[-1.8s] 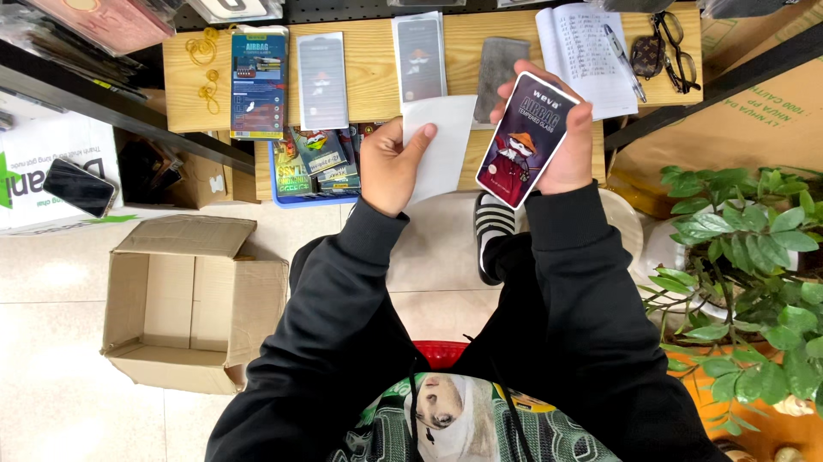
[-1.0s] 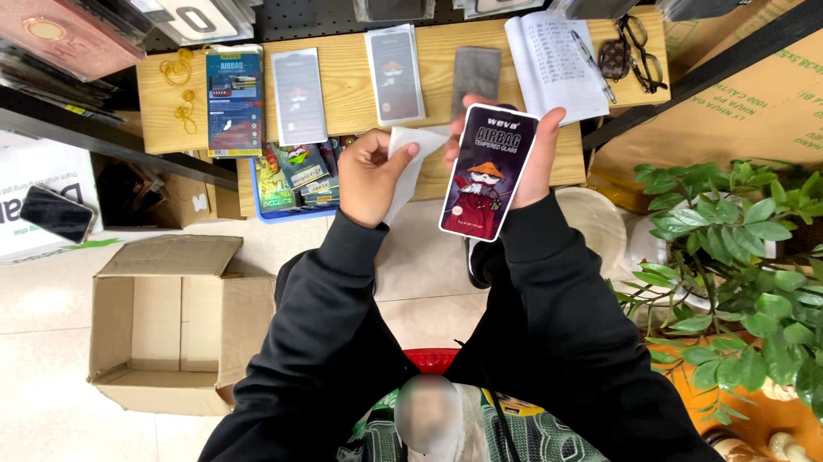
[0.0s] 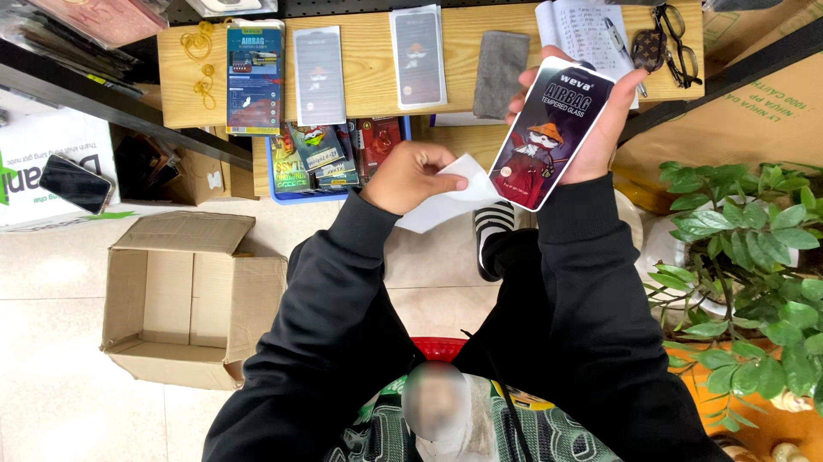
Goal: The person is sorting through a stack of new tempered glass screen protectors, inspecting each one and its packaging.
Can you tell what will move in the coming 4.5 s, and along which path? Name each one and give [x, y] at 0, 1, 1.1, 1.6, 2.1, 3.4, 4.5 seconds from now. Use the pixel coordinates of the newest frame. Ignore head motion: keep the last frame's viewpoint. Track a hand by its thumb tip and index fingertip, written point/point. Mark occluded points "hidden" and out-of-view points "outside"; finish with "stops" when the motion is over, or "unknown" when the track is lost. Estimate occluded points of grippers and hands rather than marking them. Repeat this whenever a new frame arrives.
white-edged Weva screen protector: [550, 133] [527, 137] [525, 139] [506, 155] [479, 177] [437, 150] [449, 119]
translucent white sleeve: [450, 195] [492, 208] [496, 209] [490, 201] [475, 188] [437, 149] [449, 119]
left hand: [467, 184]/[458, 182] [470, 161]/[495, 159] [470, 165]/[499, 158] [462, 160]/[515, 171] [449, 150]/[493, 156] [405, 112]/[427, 108] [444, 125]/[402, 103]
right hand: [642, 76]/[546, 57] [615, 72]/[537, 51] [616, 73]/[534, 53] [579, 83]/[505, 74] [544, 89]/[486, 94] [458, 129]/[456, 117] [454, 123]/[491, 109]

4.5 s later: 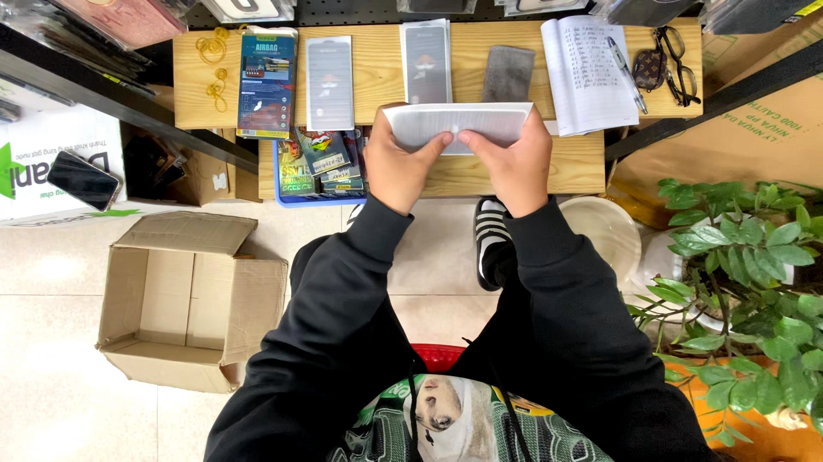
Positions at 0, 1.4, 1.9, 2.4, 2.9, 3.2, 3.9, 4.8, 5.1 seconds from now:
white-edged Weva screen protector: [457, 128] [439, 121] [457, 132] [457, 131] [446, 125] [444, 123] [424, 84] [413, 77] [413, 77]
translucent white sleeve: [457, 128] [439, 121] [457, 132] [457, 131] [446, 125] [444, 123] [424, 84] [413, 77] [413, 77]
left hand: [451, 134]/[411, 112] [400, 112]/[358, 64] [447, 136]/[414, 112] [442, 128]/[416, 118] [411, 115]/[408, 105] [411, 115]/[405, 102] [425, 133]/[408, 117] [332, 119]/[327, 138] [331, 131]/[327, 139]
right hand: [461, 133]/[497, 120] [466, 143]/[482, 93] [462, 132]/[494, 122] [465, 125]/[493, 123] [489, 119]/[485, 123] [491, 117]/[486, 121] [434, 122]/[437, 99] [428, 126]/[430, 113] [423, 160]/[423, 151]

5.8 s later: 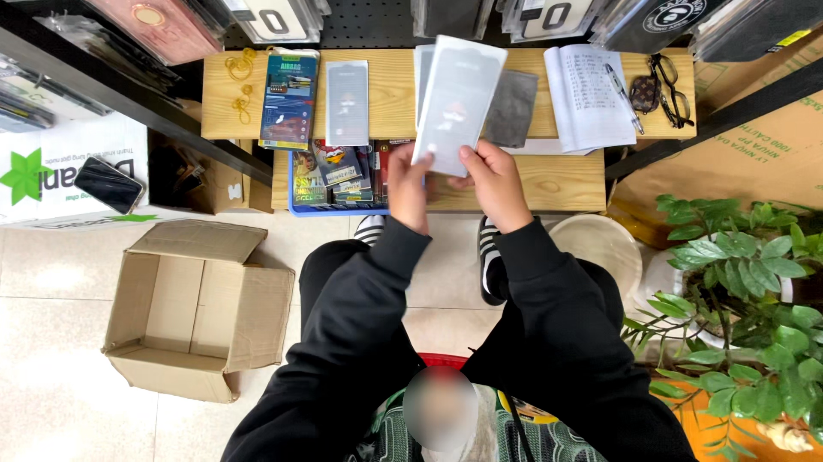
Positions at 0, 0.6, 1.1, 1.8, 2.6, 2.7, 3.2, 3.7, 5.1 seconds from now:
black-edged Weva screen protector: [458, 107] [421, 158] [449, 164] [564, 148] [488, 168] [484, 170] [487, 173] [491, 176] [463, 215]
translucent white sleeve: [458, 107] [421, 158] [446, 180] [494, 242] [448, 183] [445, 181] [449, 183] [453, 186] [480, 206]
left hand: [426, 151]/[419, 147] [393, 122]/[454, 140] [429, 138]/[486, 170] [481, 208]/[533, 239] [425, 141]/[463, 149] [423, 142]/[462, 139] [425, 146]/[462, 143] [428, 149]/[460, 148] [434, 160]/[500, 189]
right hand: [466, 151]/[458, 159] [435, 195]/[432, 196] [510, 148]/[494, 145] [644, 110]/[602, 82] [551, 183]/[541, 114] [547, 194]/[537, 125] [545, 207]/[538, 134] [551, 208]/[540, 138] [536, 192]/[482, 136]

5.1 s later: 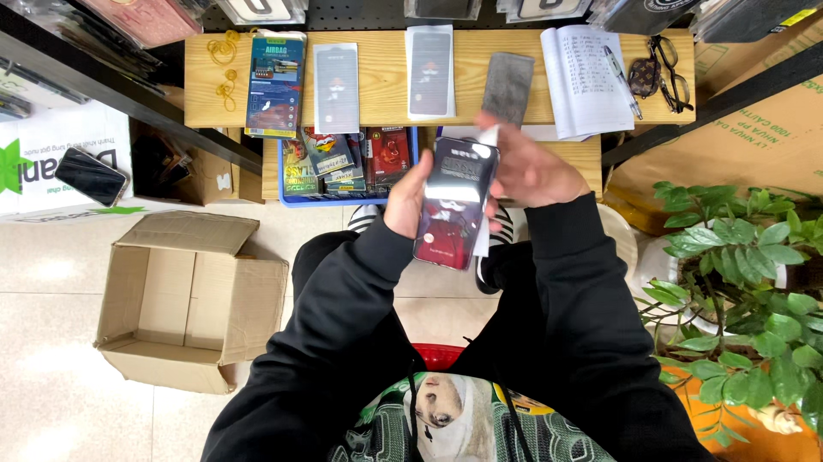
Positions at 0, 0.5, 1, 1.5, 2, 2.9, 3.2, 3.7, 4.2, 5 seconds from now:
black-edged Weva screen protector: [455, 203] [440, 185] [411, 152] [439, 183] [405, 159] [434, 183] [440, 188] [406, 159] [421, 171] [441, 189]
translucent white sleeve: [473, 193] [441, 123] [397, 84] [439, 116] [390, 90] [435, 115] [443, 121] [391, 92] [423, 102] [445, 127]
left hand: [425, 146]/[494, 175] [401, 133]/[476, 152] [360, 102]/[443, 112] [412, 132]/[454, 135] [363, 112]/[430, 110] [403, 123]/[456, 123] [419, 137]/[456, 140] [365, 110]/[427, 111] [393, 112]/[440, 117] [429, 141]/[457, 136]
right hand: [532, 178]/[476, 120] [545, 123]/[563, 139] [453, 171]/[447, 141] [452, 171]/[451, 121] [414, 224]/[398, 176] [445, 201]/[424, 150] [462, 181]/[450, 128] [405, 264]/[378, 216] [412, 239]/[386, 199] [440, 202]/[435, 132]

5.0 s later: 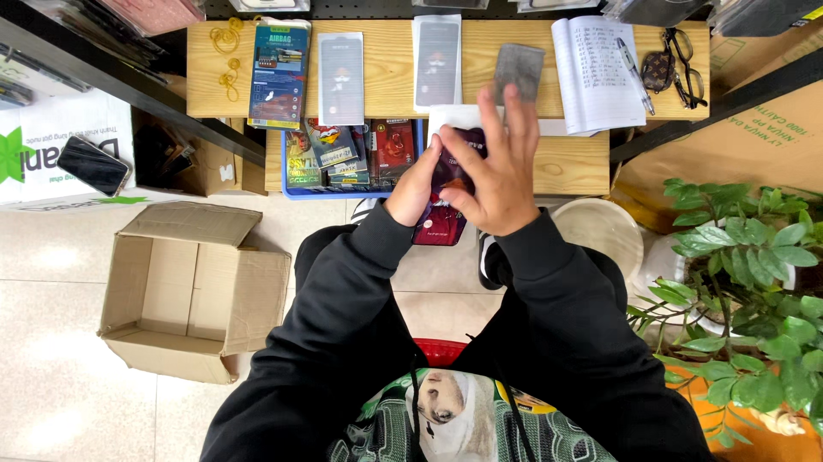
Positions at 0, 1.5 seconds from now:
black-edged Weva screen protector: [447, 185] [400, 142]
translucent white sleeve: [453, 121] [412, 116]
left hand: [436, 136]/[465, 131] [370, 95]/[420, 91]
right hand: [446, 198]/[442, 127] [439, 245]/[418, 175]

